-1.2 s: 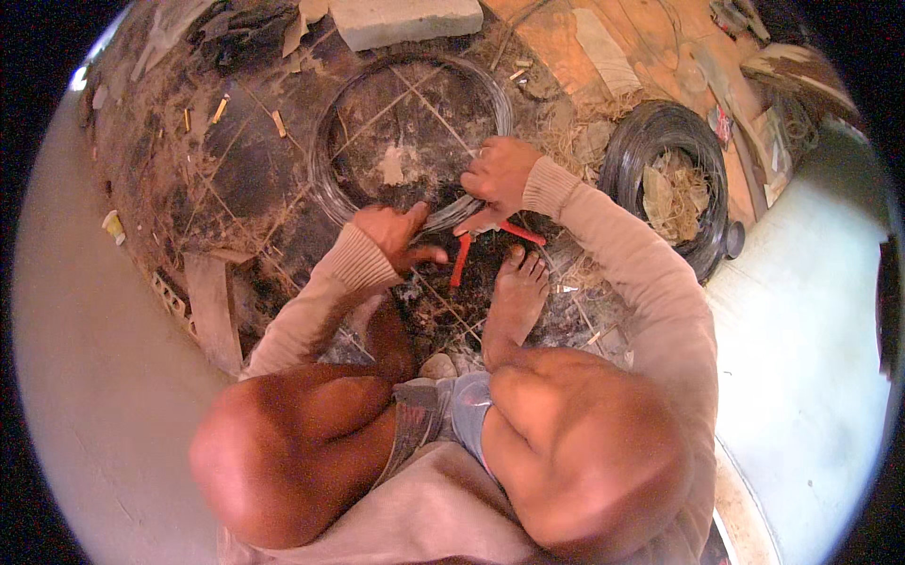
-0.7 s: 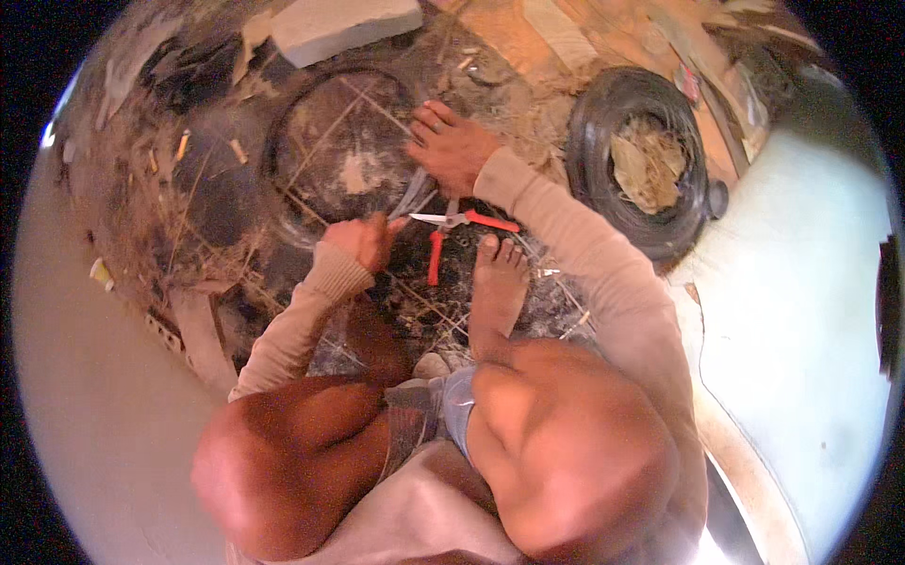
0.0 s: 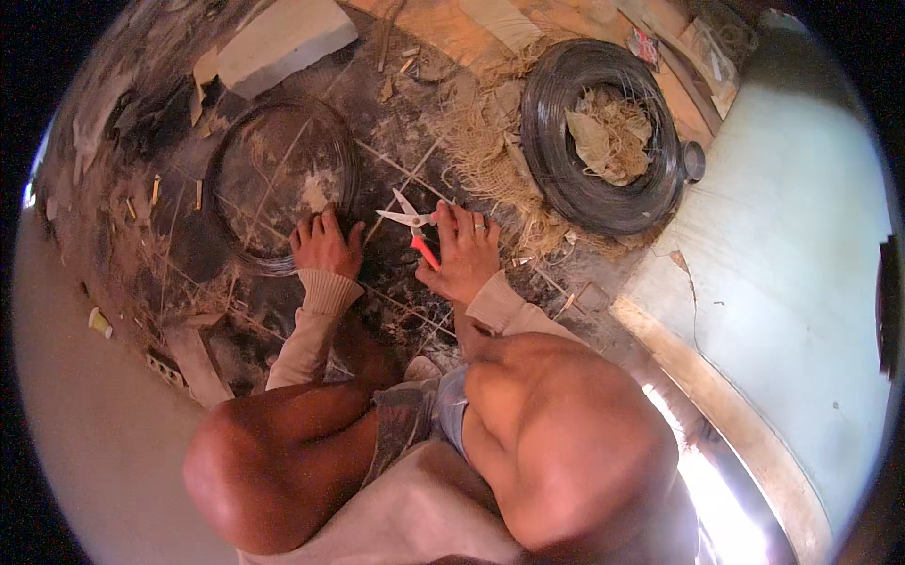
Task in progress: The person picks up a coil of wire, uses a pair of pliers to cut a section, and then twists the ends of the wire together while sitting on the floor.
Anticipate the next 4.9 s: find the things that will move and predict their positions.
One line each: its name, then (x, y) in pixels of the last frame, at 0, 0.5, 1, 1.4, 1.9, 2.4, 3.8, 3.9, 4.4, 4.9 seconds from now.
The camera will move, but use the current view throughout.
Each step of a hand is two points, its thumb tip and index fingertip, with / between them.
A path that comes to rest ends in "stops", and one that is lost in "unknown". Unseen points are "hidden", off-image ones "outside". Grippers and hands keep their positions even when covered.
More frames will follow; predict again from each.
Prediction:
red-handled cutting pliers: (419, 225) (514, 262) (539, 267) (520, 255) (516, 250) (520, 250) (502, 218) (505, 220) (515, 226) (506, 227)
short piece of wire: hidden hidden hidden hidden hidden hidden (483, 184) (483, 187) (478, 193) (374, 188)
left hand: (361, 224)/(328, 208) (431, 177)/(430, 144) (479, 179)/(492, 164) (472, 156)/(490, 135) (458, 164)/(468, 157) (461, 169)/(470, 159) (461, 198)/(475, 182) (464, 199)/(476, 183) (449, 206)/(467, 189) (276, 150)/(281, 147)
right hand: (426, 268)/(449, 205) (542, 288)/(500, 255) (547, 298)/(524, 247) (525, 286)/(508, 236) (521, 279)/(510, 230) (521, 279)/(511, 232) (494, 241)/(489, 218) (494, 241)/(492, 222) (501, 246)/(500, 235) (465, 224)/(506, 163)

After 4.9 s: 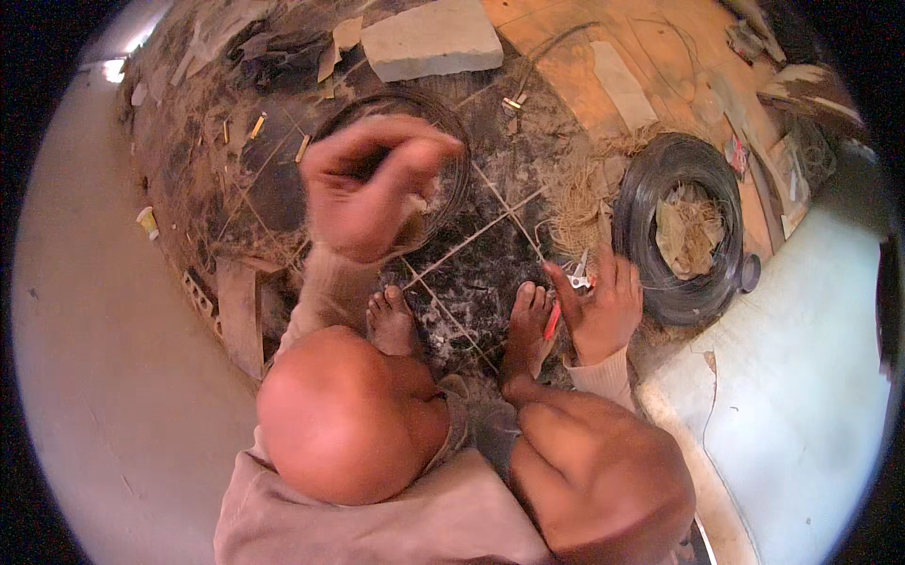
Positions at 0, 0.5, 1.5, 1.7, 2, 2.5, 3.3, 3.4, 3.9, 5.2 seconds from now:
short piece of wire: (516, 219) (419, 247) (383, 216) (391, 220) (397, 241) (402, 249) (503, 274) (507, 275) (449, 235) (455, 233)
left hand: (446, 150)/(447, 149) (271, 169)/(285, 160) (332, 162)/(355, 166) (327, 158)/(352, 150) (334, 156)/(363, 148) (343, 165)/(377, 170) (404, 241)/(399, 223) (407, 242)/(401, 223) (440, 230)/(416, 229) (446, 244)/(442, 234)
right hand: (549, 272)/(600, 232) (453, 270)/(456, 260) (419, 255)/(411, 232) (421, 256)/(413, 235) (424, 264)/(414, 261) (422, 271)/(417, 266) (519, 281)/(516, 276) (523, 284)/(519, 277) (462, 249)/(455, 239) (440, 213)/(440, 205)

